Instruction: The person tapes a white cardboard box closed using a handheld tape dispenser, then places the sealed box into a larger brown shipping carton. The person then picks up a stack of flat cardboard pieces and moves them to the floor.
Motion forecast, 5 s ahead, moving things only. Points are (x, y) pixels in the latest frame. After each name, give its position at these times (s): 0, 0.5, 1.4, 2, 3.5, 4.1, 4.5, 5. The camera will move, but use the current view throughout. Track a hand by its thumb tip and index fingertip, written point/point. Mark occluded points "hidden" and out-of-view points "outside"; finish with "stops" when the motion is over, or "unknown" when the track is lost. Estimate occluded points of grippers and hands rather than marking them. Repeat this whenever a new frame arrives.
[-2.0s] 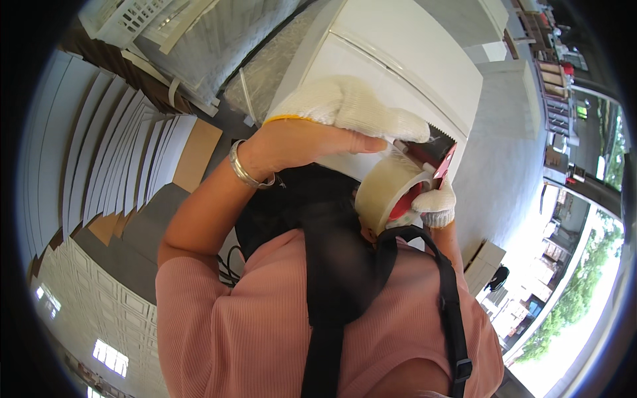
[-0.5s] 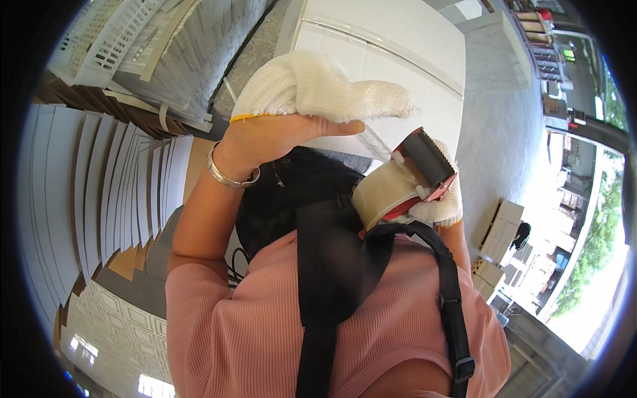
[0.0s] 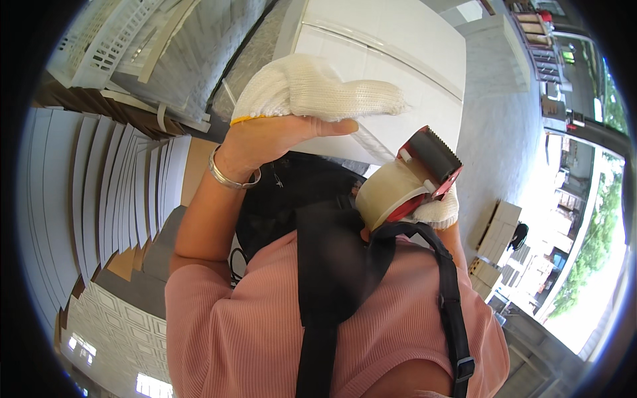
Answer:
red tape dispenser with tape roll: (410, 181) (411, 180) (418, 173) (423, 172) (428, 182) (430, 177) (429, 177) (420, 178)
strip of clear tape: (372, 143) (377, 129) (399, 108) (405, 111) (433, 95) (417, 108) (344, 126) (342, 155)
left hand: (355, 132)/(343, 94) (359, 116)/(348, 75) (392, 100)/(389, 51) (378, 105)/(382, 40) (418, 77)/(437, 22) (374, 82)/(391, 33) (282, 111)/(266, 63) (277, 164)/(277, 132)
right hand: (411, 194)/(411, 149) (413, 200)/(411, 141) (425, 190)/(421, 143) (422, 188)/(425, 139) (423, 192)/(420, 149) (434, 187)/(436, 141) (418, 195)/(435, 148) (414, 197)/(434, 142)

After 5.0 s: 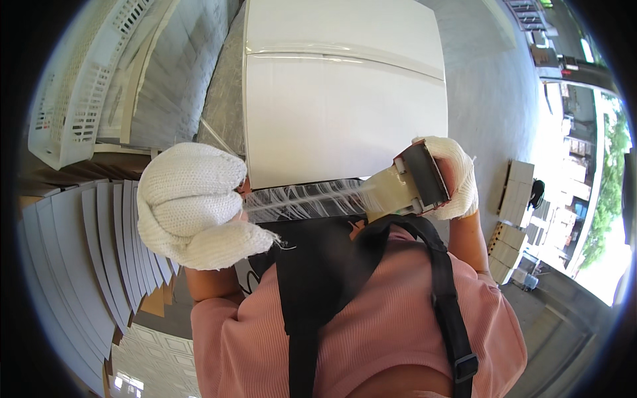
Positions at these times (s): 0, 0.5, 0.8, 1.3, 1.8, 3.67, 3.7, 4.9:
red tape dispenser with tape roll: (406, 184) (423, 174) (405, 157) (399, 156) (408, 155) (403, 180) (404, 180) (410, 180)
strip of clear tape: (304, 201) (333, 175) (321, 164) (295, 155) hidden (341, 159) (342, 159) (302, 150)
left hand: (245, 224)/(235, 198) (263, 184)/(271, 177) (264, 162)/(277, 153) (245, 139)/(250, 102) (357, 172)/(374, 122) (304, 135)/(323, 117) (302, 135)/(320, 116) (212, 109)/(206, 64)
right hand: (404, 203)/(415, 143) (432, 189)/(436, 135) (412, 172)/(412, 124) (410, 173)/(408, 122) (416, 174)/(421, 122) (408, 202)/(422, 146) stops

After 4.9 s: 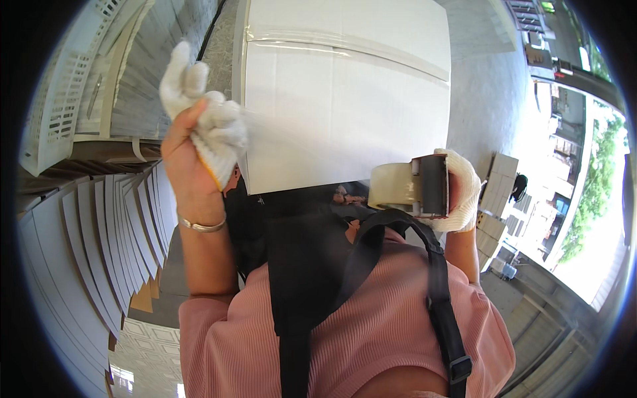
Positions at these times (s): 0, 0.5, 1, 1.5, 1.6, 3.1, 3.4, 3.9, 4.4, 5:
red tape dispenser with tape roll: (411, 186) (415, 168) (404, 159) (409, 159) (408, 161) (405, 181) (407, 185) (410, 185) (405, 190) (394, 202)
strip of clear tape: (304, 154) (302, 146) (295, 149) hidden hidden hidden (356, 161) (355, 159) (366, 152) (361, 147)
left hand: (203, 108)/(195, 53) (209, 118)/(219, 85) (155, 130)/(145, 104) (352, 146)/(363, 127) (354, 145)/(360, 130) (346, 154)/(340, 142) (340, 154)/(333, 140) (328, 157)/(326, 130) (340, 138)/(335, 116) (350, 128)/(342, 112)
right hand: (407, 208)/(431, 154) (419, 191)/(426, 133) (421, 179)/(407, 123) (426, 175)/(400, 125) (425, 176)/(400, 127) (423, 199)/(402, 149) (431, 193)/(391, 152) (436, 198)/(396, 150) (415, 185)/(394, 151) (410, 211)/(382, 168)

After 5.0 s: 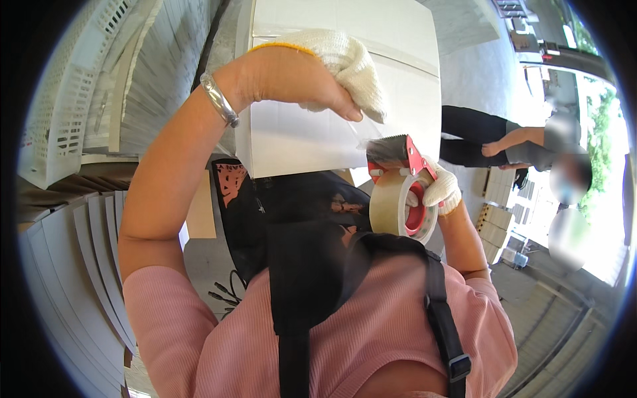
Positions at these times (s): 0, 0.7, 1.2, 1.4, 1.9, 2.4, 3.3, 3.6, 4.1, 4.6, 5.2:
red tape dispenser with tape roll: (402, 192) (407, 192) (360, 164) (403, 131) (432, 70) (398, 36) (412, 31) stops
strip of clear tape: (368, 136) (374, 150) (293, 84) (264, 65) (211, 33) (90, 88) (156, 206) (130, 185) (161, 132) (162, 141) (146, 84)
left hand: (358, 119)/(347, 108) (365, 143)/(377, 108) (423, 70)/(431, 66) outside (159, 47)/(169, 32) (48, 130)/(52, 91) (139, 290)/(109, 267) (164, 295)/(156, 268) (164, 182)/(164, 165) (142, 182)/(135, 174) (130, 247)/(123, 226)
right hand: (418, 195)/(387, 160) (433, 206)/(383, 158) (401, 188)/(336, 140) (433, 146)/(378, 96) (442, 78)/(421, 52) (411, 34)/(397, 23) (142, 141)/(156, 133) (130, 120)/(142, 121) (189, 197)/(185, 179) (172, 120)/(165, 68) (135, 52)/(135, 45)

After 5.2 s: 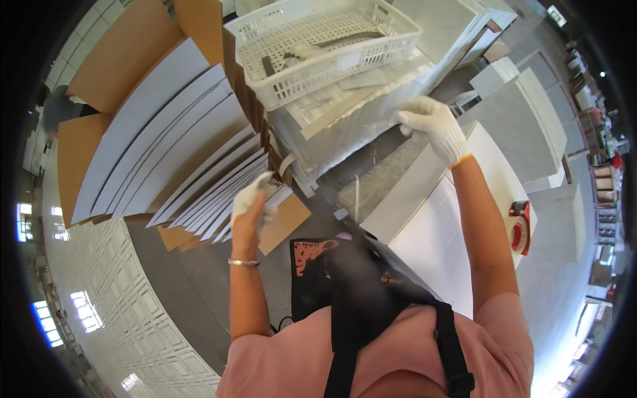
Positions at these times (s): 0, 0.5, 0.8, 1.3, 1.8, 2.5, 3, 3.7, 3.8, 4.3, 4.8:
red tape dispenser with tape roll: (519, 229) (519, 229) (519, 229) (519, 229) (519, 229) (519, 229) (519, 229) (536, 249) (546, 272) (476, 297) (476, 290)
white cardboard box with brown interior: (450, 219) (450, 219) (450, 219) (450, 219) (450, 219) (450, 219) (450, 219) (443, 233) (444, 230) (422, 217) (423, 221)
strip of clear tape: (383, 139) (357, 113) (343, 112) (360, 108) (347, 106) hidden hidden hidden hidden hidden hidden
left hand: (269, 196)/(271, 180) (275, 209)/(277, 201) (318, 121)/(321, 114) (347, 112)/(343, 114) (341, 111)/(339, 109) (293, 128)/(293, 126) (313, 190)/(318, 179) (418, 225)/(427, 202) (407, 222)/(417, 198) (373, 189)/(365, 169) (377, 203)/(367, 189)
right hand: (399, 119)/(394, 110) (364, 96)/(363, 98) (356, 108)/(365, 106) (384, 96)/(385, 103) (357, 105)/(355, 102) (411, 90)/(412, 91) (568, 190)/(572, 177) (532, 256)/(531, 248) (539, 275)/(537, 268) (469, 299)/(468, 297) (466, 294)/(466, 290)

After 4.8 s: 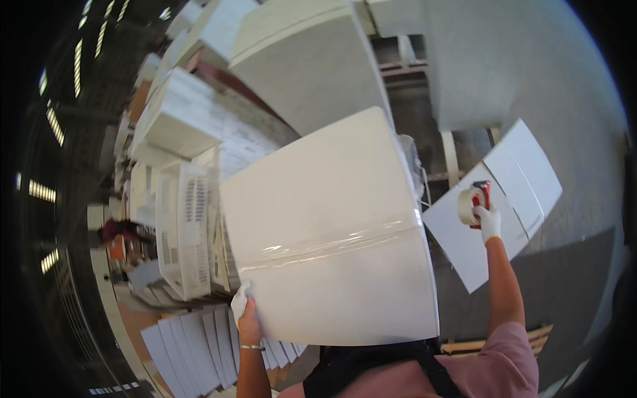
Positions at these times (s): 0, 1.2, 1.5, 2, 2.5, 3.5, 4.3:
red tape dispenser with tape roll: (474, 205) (332, 3) (322, 7) stops
white cardboard box with brown interior: (333, 239) (356, 231) (367, 216) (309, 150) (302, 198) (328, 254) (326, 263)
left hand: (253, 297)/(253, 288) (271, 292)/(274, 280) (241, 270)/(255, 259) (178, 278)/(188, 254) (224, 279)/(244, 261) (250, 285)/(256, 280) (243, 315)/(241, 310)
right hand: (479, 210)/(480, 202) outside (434, 136)/(414, 149) (477, 127)/(434, 120) (374, 226)/(374, 204) (424, 258)/(432, 237) (345, 164)/(334, 132)

